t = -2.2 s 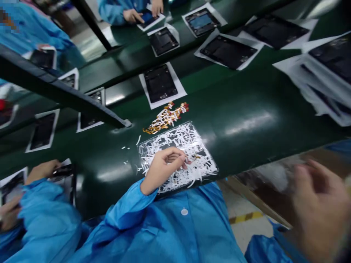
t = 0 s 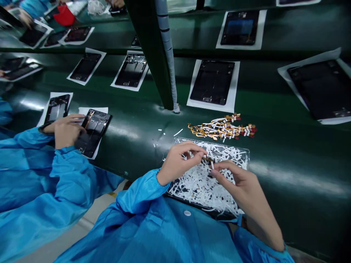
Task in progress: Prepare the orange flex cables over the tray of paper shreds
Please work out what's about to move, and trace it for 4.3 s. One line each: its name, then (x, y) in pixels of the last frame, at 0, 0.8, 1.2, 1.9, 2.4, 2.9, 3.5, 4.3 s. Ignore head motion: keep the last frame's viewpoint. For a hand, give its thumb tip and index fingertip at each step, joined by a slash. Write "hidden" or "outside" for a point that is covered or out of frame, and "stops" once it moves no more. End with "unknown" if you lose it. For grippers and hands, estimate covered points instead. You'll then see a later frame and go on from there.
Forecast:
orange flex cable: (208, 159) (214, 168) (214, 170) (219, 178) (213, 174) (211, 167) (209, 165) (210, 161)
left hand: (204, 154)/(208, 155) (213, 168)/(214, 165) (210, 167)/(214, 167) (216, 178)/(217, 178) (210, 175)/(214, 162) (210, 171)/(209, 158) (207, 165)/(205, 164) (208, 162)/(205, 151)
right hand: (212, 171)/(210, 170) (216, 174)/(212, 171) (217, 176)/(214, 175) (214, 187)/(213, 156) (220, 179)/(215, 155) (215, 170)/(216, 170) (213, 169)/(213, 172) (214, 175)/(214, 171)

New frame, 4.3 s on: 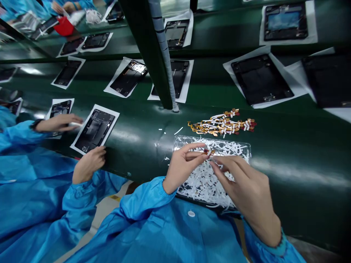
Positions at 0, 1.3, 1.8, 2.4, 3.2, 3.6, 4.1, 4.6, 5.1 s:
orange flex cable: (210, 153) (129, 135) (129, 135) (129, 135) (129, 135) (129, 135) (129, 135) hidden hidden
orange flex cable: hidden hidden hidden hidden (265, 91) (236, 133) (220, 155) (215, 156) (213, 153)
left hand: (208, 156)/(205, 145) (119, 140)/(115, 134) (170, 141)/(175, 138) (208, 133)/(213, 127) (214, 137)/(216, 129) (238, 131)/(240, 132) (227, 155)/(228, 158) (213, 154)/(216, 153) (211, 154)/(213, 152)
right hand: (214, 167)/(214, 164) (220, 123)/(221, 119) (233, 114)/(234, 110) (224, 117)/(223, 116) (268, 95)/(267, 98) (239, 140)/(236, 142) (229, 156)/(230, 149) (218, 161)/(215, 159) (216, 161)/(212, 157)

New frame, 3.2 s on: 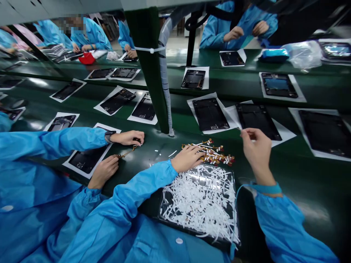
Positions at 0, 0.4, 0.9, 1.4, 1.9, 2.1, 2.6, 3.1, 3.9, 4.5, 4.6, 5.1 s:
orange flex cable: (240, 129) (221, 160) (208, 179) (204, 179) (202, 176) (199, 176) (196, 174) (199, 178) (201, 180) (197, 181) (200, 184) (201, 181)
left hand: (204, 161)/(205, 155) (222, 158)/(224, 159) (214, 179)/(215, 182) (202, 177)/(205, 177) (201, 177)/(202, 175) (198, 175)/(200, 174) (194, 173)/(195, 174) (196, 179)/(200, 176) (191, 178)/(195, 174) (191, 169)/(196, 171) (196, 178)/(200, 176) (194, 174)/(196, 171)
right hand: (242, 132)/(242, 133) (223, 166)/(222, 168) (215, 180)/(216, 174) (206, 184)/(204, 183) (205, 184)/(202, 180) (203, 183)/(200, 179) (200, 181)/(196, 176) (201, 184)/(200, 183) (207, 184)/(206, 186) (202, 189)/(201, 189) (203, 186)/(202, 186) (206, 190)/(204, 190)

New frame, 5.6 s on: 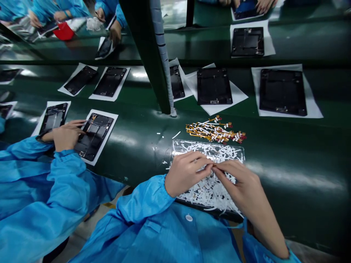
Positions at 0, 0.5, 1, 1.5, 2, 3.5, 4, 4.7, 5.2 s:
orange flex cable: (213, 166) (191, 161) (217, 164) (217, 163) (214, 163) (119, 134) stops
left hand: (210, 165)/(212, 163) (193, 160)/(193, 162) (216, 167)/(215, 165) (213, 163)/(215, 162) (213, 163)/(209, 166) (117, 139)/(122, 141) (123, 143)/(126, 142) (197, 131)/(196, 126) (191, 132)/(194, 132)
right hand: (215, 171)/(211, 170) (263, 186)/(256, 158) (226, 170)/(220, 144) (223, 164)/(222, 164) (219, 160)/(221, 165) (221, 149)/(225, 152) (205, 131)/(209, 132) (208, 129)/(208, 131) (208, 127)/(207, 128)

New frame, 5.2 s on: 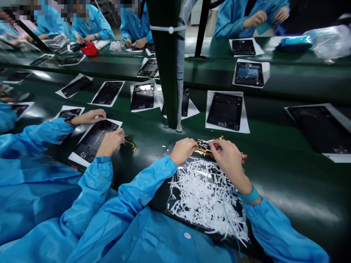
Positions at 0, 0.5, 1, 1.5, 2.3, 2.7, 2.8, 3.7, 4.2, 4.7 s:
orange flex cable: (207, 143) (216, 146) (222, 170) (217, 182) (214, 179) (216, 179) (217, 179) (219, 178) (213, 175) (219, 177)
left hand: (196, 147)/(198, 148) (195, 146)/(199, 144) (217, 168)/(215, 163) (217, 181)/(215, 155) (215, 178)/(216, 175) (214, 178)/(217, 176) (214, 179)/(217, 177) (216, 179)/(216, 177) (203, 173)/(206, 171) (214, 178)/(216, 172)
right hand: (213, 144)/(211, 145) (235, 151)/(234, 152) (228, 178)/(227, 178) (219, 183)/(216, 179) (218, 185)/(216, 181) (219, 185)/(216, 184) (220, 185)/(216, 185) (221, 184)/(218, 183) (222, 182)/(221, 183) (220, 178)/(217, 178)

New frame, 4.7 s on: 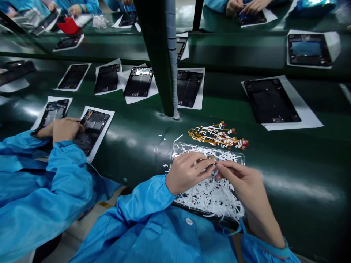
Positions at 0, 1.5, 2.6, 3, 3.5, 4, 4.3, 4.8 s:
orange flex cable: (216, 167) (214, 169) (218, 169) (216, 169) (216, 163) (209, 160) (190, 154) (118, 129)
left hand: (211, 167)/(213, 161) (212, 170)/(214, 166) (215, 170)/(215, 167) (215, 170)/(216, 169) (211, 162)/(213, 162) (210, 163)/(211, 168) (184, 156)/(185, 158) (115, 145)/(110, 139)
right hand: (217, 167)/(214, 167) (216, 173)/(212, 171) (226, 174)/(219, 156) (223, 170)/(222, 171) (221, 174)/(220, 175) (213, 167)/(212, 162) (220, 171)/(220, 174) (206, 138)/(208, 138)

